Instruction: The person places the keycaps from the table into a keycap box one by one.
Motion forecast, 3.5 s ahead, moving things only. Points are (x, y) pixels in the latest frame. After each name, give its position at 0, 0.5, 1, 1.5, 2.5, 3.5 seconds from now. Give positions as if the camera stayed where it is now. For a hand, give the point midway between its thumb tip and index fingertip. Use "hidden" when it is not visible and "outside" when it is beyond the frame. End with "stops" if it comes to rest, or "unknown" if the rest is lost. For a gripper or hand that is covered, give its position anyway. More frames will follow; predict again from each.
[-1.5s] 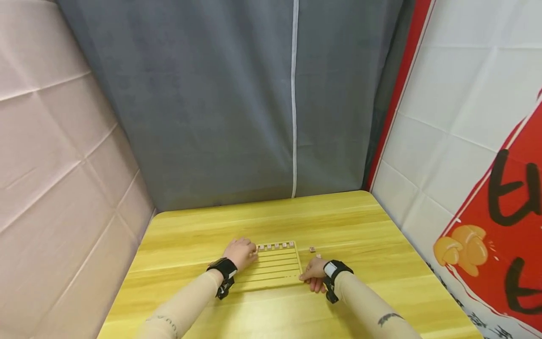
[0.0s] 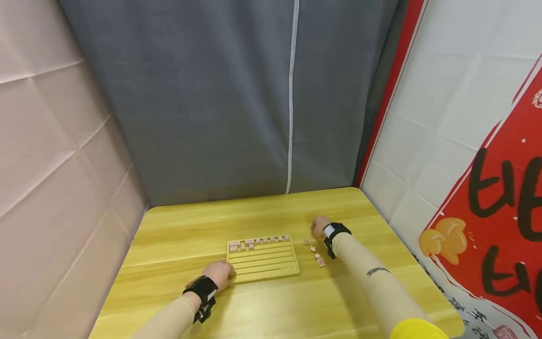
small pink keycap: (307, 243) (304, 238) (302, 233) (296, 224) (281, 227) (263, 238)

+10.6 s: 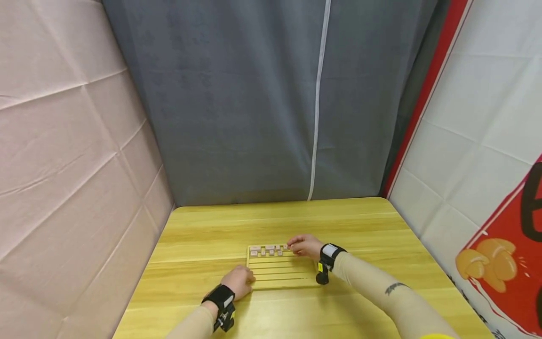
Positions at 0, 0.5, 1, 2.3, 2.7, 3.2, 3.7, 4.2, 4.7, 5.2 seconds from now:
right hand: (288, 248) (290, 249) (291, 251) (282, 258) (285, 254) stops

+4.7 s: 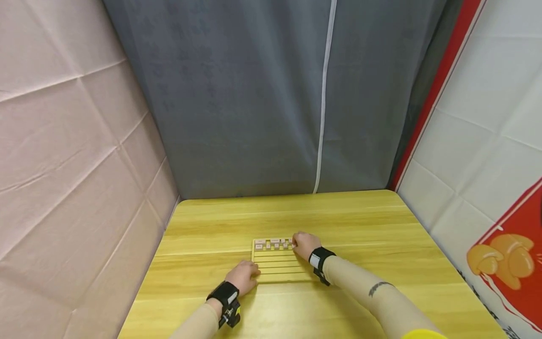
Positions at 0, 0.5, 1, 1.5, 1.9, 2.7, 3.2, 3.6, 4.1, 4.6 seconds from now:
small pink keycap: hidden hidden hidden hidden hidden (314, 242) (311, 243) (306, 240) (302, 239) (300, 243)
right hand: (294, 248) (292, 248) (301, 246) (331, 252) (340, 265) (318, 248) (310, 244) (305, 243) (300, 242) (299, 247)

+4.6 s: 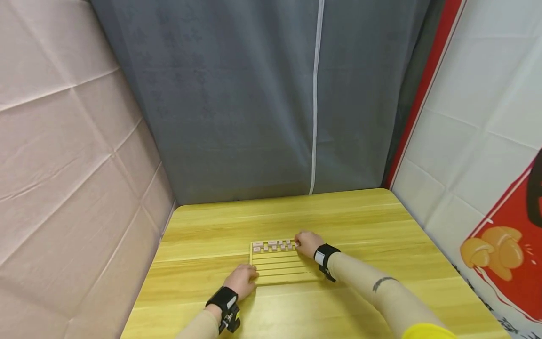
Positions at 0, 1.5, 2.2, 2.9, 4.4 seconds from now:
small pink keycap: hidden hidden hidden (324, 244) (310, 241)
right hand: (296, 247) (305, 248) (344, 273) (326, 250) (310, 245)

